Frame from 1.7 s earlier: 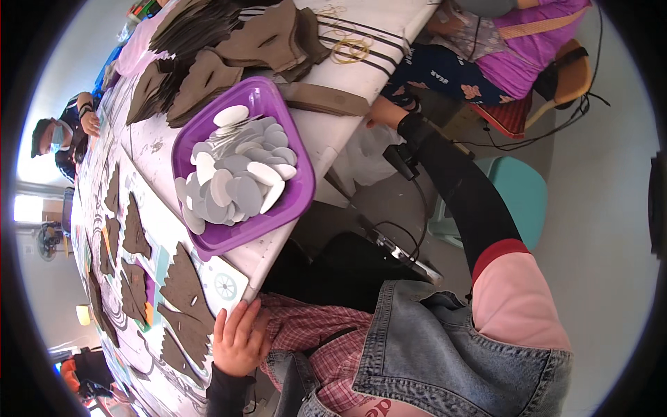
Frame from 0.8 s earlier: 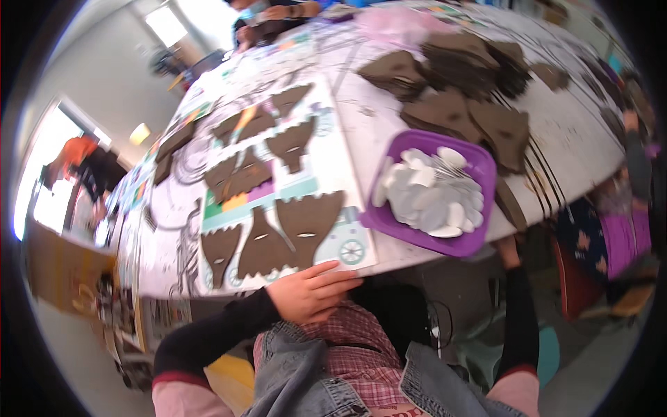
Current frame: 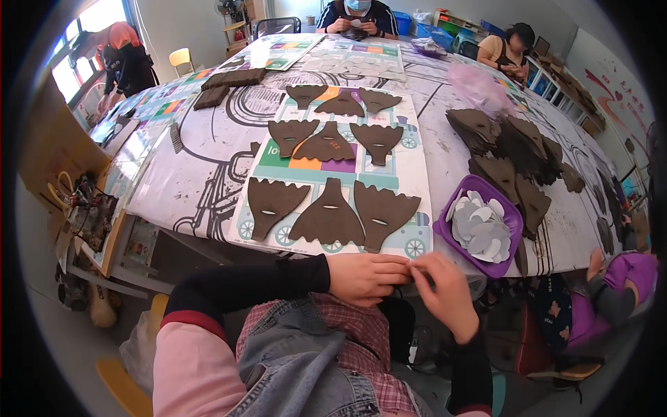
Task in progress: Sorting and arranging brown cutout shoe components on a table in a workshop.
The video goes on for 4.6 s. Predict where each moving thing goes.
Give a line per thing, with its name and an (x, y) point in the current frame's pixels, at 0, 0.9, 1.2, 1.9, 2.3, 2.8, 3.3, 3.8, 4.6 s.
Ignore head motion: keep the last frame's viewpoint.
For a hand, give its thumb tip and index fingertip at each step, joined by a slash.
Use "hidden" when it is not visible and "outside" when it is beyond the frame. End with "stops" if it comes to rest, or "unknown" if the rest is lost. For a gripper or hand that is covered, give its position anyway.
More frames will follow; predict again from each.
bundle of brown strips: (175, 137) (175, 137) (175, 137) (191, 141) (179, 137) (183, 152) (220, 130) (336, 148) (562, 237)
left hand: (375, 302)/(385, 291) (192, 121)/(195, 119) (172, 142)/(170, 152) (192, 145)/(188, 151) (182, 141)/(182, 141) (183, 157)/(181, 156) (215, 143)/(214, 135) (326, 173)/(343, 132) (227, 174)/(228, 155)
right hand: (417, 271)/(419, 267) (380, 246)/(379, 240) (377, 239)/(377, 233) (374, 241)/(372, 231) (377, 246)/(373, 234) (382, 246)/(379, 235) (375, 225)/(375, 201) (339, 178)/(349, 129) (566, 235)/(568, 239)

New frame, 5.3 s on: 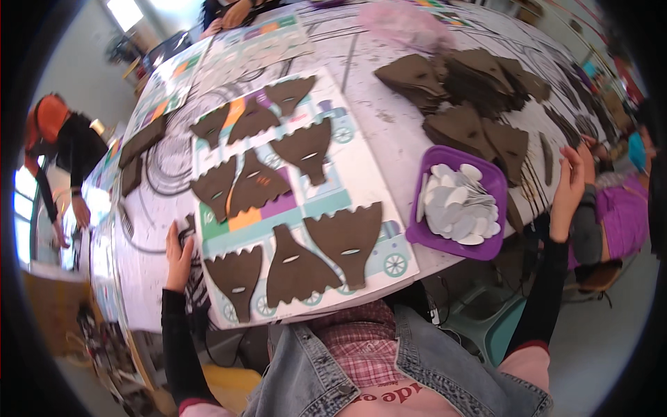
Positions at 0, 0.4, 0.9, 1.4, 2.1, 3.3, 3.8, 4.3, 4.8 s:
bundle of brown strips: (125, 220) (125, 220) (125, 220) (125, 220) (142, 208) (432, 180) (567, 162) (557, 157) (557, 157)
left hand: (189, 240)/(174, 222) (196, 238)/(177, 221) (203, 246)/(180, 227) (116, 220)/(120, 218) (140, 202)/(141, 208) (244, 226)/(218, 158) (180, 258)/(172, 246) stops
right hand: (565, 161)/(565, 151) (346, 251)/(331, 242) (260, 257)/(245, 255) (312, 237)/(302, 234) (339, 249)/(333, 245) (437, 206)/(448, 178) (570, 162)/(565, 165) (576, 201)/(581, 195) (386, 254)/(380, 240)

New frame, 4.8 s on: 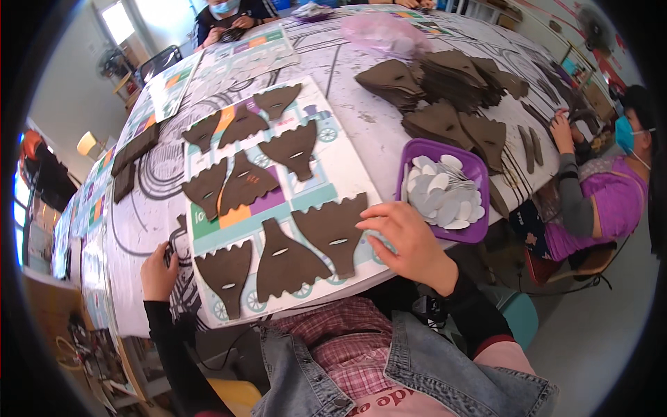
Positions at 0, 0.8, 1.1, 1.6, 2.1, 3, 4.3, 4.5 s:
printed word-train sheet: (172, 85) (172, 85) (172, 85) (172, 85) (172, 85) (172, 85) (157, 97) (152, 100)
stack of printed sheets: (174, 88) (174, 88) (174, 88) (174, 88) (174, 88) (174, 88) (157, 100) (151, 104)
left hand: (173, 256)/(165, 244) (165, 212)/(164, 199) (170, 208)/(168, 192) (200, 212)/(197, 197) (126, 147)/(144, 137) (146, 170)/(163, 151) (129, 144)/(137, 136) (116, 164)/(122, 156)
right hand: (376, 240)/(369, 225) (302, 183)/(301, 173) (295, 185)/(292, 175) (336, 181)/(333, 171) (336, 179)/(333, 173) (337, 183)/(334, 176) (329, 178)/(329, 172) (327, 173)/(324, 165)

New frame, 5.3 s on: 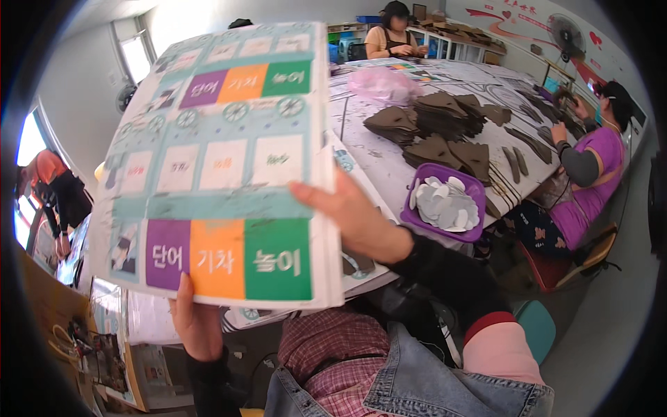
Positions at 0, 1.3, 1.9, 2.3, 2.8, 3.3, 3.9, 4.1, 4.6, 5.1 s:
printed word-train sheet: (217, 162) (439, 113) (438, 87) (291, 111) (271, 223) (273, 216) (282, 219) (287, 215) (292, 215) (292, 215)
stack of printed sheets: (225, 167) (436, 119) (440, 132) (440, 132) (440, 132) (417, 132) (419, 126) (414, 124) (407, 104) (405, 99)
left hand: (178, 278)/(181, 251) (361, 174)/(364, 171) (360, 162)/(357, 162) (197, 209)/(177, 178) (193, 290)/(184, 268) (188, 283)/(184, 263) (207, 283)/(196, 263) (211, 281)/(199, 260) (216, 276)/(201, 248) (314, 150)/(328, 168)
right hand: (294, 186)/(284, 164) (502, 120)/(510, 128) (524, 58)/(514, 57) (420, 111)/(415, 86) (352, 221)/(342, 206) (404, 197)/(393, 180) (419, 177)/(413, 150) (422, 162)/(414, 147) (427, 124)/(422, 117) (431, 143)/(422, 132)

